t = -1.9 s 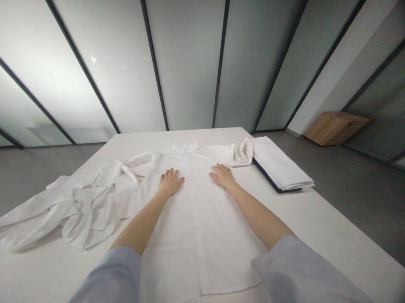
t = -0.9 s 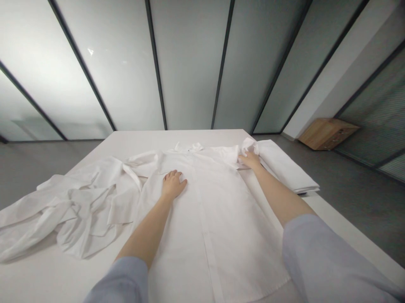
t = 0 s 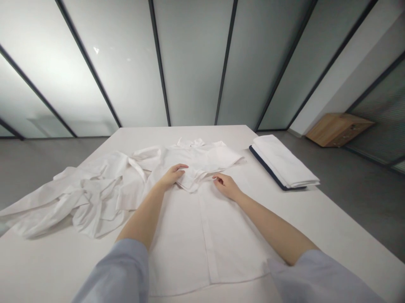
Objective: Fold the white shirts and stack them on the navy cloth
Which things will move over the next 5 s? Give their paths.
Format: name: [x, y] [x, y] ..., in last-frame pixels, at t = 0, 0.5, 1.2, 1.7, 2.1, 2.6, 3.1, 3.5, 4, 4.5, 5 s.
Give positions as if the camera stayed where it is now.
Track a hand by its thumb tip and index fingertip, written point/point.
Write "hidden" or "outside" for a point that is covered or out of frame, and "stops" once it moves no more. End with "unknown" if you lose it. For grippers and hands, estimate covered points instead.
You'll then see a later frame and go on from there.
left hand: [186, 172]/[188, 167] [162, 187]/[166, 177] [164, 196]/[163, 182] [180, 187]/[178, 177] [178, 177]/[178, 174] [179, 179]/[178, 174] [179, 179]/[178, 175] [182, 187]/[177, 175] [168, 202]/[165, 196] [171, 194]/[171, 181] [181, 191]/[177, 179]
right hand: [215, 182]/[211, 181] [223, 171]/[221, 174] [229, 168]/[227, 171] [220, 178]/[223, 170] [226, 160]/[226, 161] [218, 150]/[219, 151] [223, 146]/[226, 146] [221, 175]/[222, 167] [223, 175]/[223, 167] [221, 168]/[223, 167] [217, 173]/[219, 168]

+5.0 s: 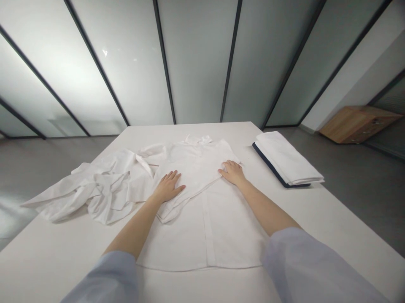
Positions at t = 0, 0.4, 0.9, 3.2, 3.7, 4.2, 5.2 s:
left hand: [184, 186]/[180, 175] [184, 187]/[181, 176] [184, 186]/[181, 175] [187, 176]/[189, 172] [182, 178]/[181, 168] [184, 181]/[182, 170] [164, 167]/[168, 164]
right hand: [219, 170]/[221, 165] [220, 170]/[222, 165] [221, 180]/[220, 171] [209, 179]/[206, 177] [231, 171]/[228, 171] [233, 194]/[229, 190] [247, 191]/[242, 187]

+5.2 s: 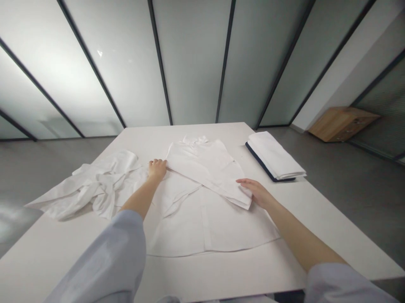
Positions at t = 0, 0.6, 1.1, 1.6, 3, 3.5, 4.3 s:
white button-up shirt: [201, 187] [201, 188] [200, 196] [201, 197] [201, 197] [201, 199] [202, 208]
left hand: [163, 166]/[166, 164] [173, 166]/[172, 159] [178, 173]/[174, 168] unknown
right hand: [240, 185]/[236, 182] [230, 179]/[228, 172] [227, 187]/[227, 180] [225, 174]/[223, 171] [217, 169]/[219, 162] [215, 173]/[217, 164] [219, 185]/[221, 173]

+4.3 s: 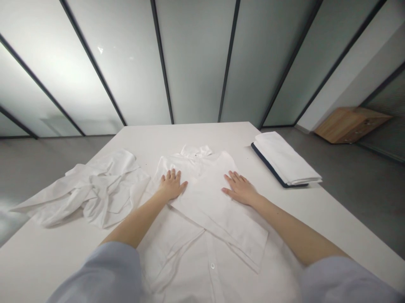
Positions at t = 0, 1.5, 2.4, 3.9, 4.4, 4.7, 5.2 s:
white button-up shirt: [204, 215] [206, 221] [205, 214] [203, 171] stops
left hand: [186, 182]/[179, 172] [187, 159]/[187, 153] [201, 183]/[193, 171] [186, 185]/[178, 174] [189, 197]/[183, 182] [200, 213]/[195, 184] [194, 199]/[188, 194]
right hand: [222, 189]/[225, 176] [213, 157]/[212, 152] [203, 163]/[206, 154] [221, 186]/[220, 176] [224, 189]/[225, 186] [214, 207]/[210, 200] [218, 200]/[223, 203]

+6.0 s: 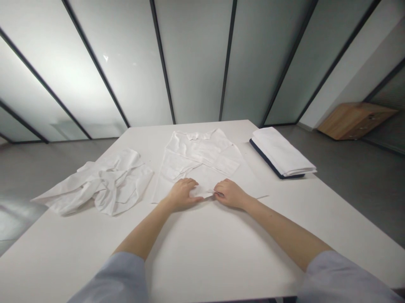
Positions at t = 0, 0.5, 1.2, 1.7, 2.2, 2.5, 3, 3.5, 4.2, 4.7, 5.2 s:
white button-up shirt: [203, 165] [204, 166] [204, 166] [206, 165] [205, 175] [204, 177] [204, 176] [205, 174] [204, 169] [201, 175] [204, 180]
left hand: [201, 199]/[199, 188] [189, 198]/[197, 194] [150, 188]/[156, 187] [144, 142]/[146, 142] [194, 170]/[186, 161] [192, 174]/[184, 166] [198, 180]/[194, 175] [211, 188]/[198, 172] [178, 178]/[172, 169] [179, 183]/[171, 180] [203, 165]/[199, 157]
right hand: [216, 194]/[217, 197] [227, 199]/[214, 196] [264, 182]/[257, 183] [267, 131]/[263, 135] [216, 169]/[218, 160] [218, 176]/[220, 167] [218, 176]/[221, 167] [219, 175]/[219, 167] [233, 175]/[235, 167] [230, 177]/[237, 175] [205, 163]/[206, 156]

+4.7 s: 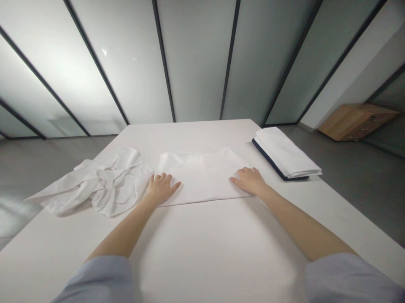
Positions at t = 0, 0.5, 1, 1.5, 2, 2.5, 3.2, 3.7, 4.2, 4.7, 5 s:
white button-up shirt: [202, 176] [205, 180] [206, 182] [206, 184] [201, 170] [206, 180] [208, 180] [208, 183] [208, 184] [207, 185] [207, 181]
left hand: [179, 184]/[171, 180] [204, 165]/[200, 157] [181, 165]/[173, 158] [193, 186]/[193, 171] [199, 173]/[186, 169] [182, 167]/[175, 166] [186, 167]/[183, 161] [188, 168]/[176, 160] [188, 173]/[187, 163] [188, 176]/[188, 163] [186, 172]/[187, 167]
right hand: [232, 178]/[239, 176] [207, 164]/[208, 156] [230, 160]/[234, 155] [228, 159]/[230, 151] [222, 167]/[219, 164] [233, 167]/[233, 166] [231, 167]/[229, 164] [232, 167]/[231, 158] [233, 173]/[226, 162] [232, 176]/[224, 163] [232, 171]/[227, 163]

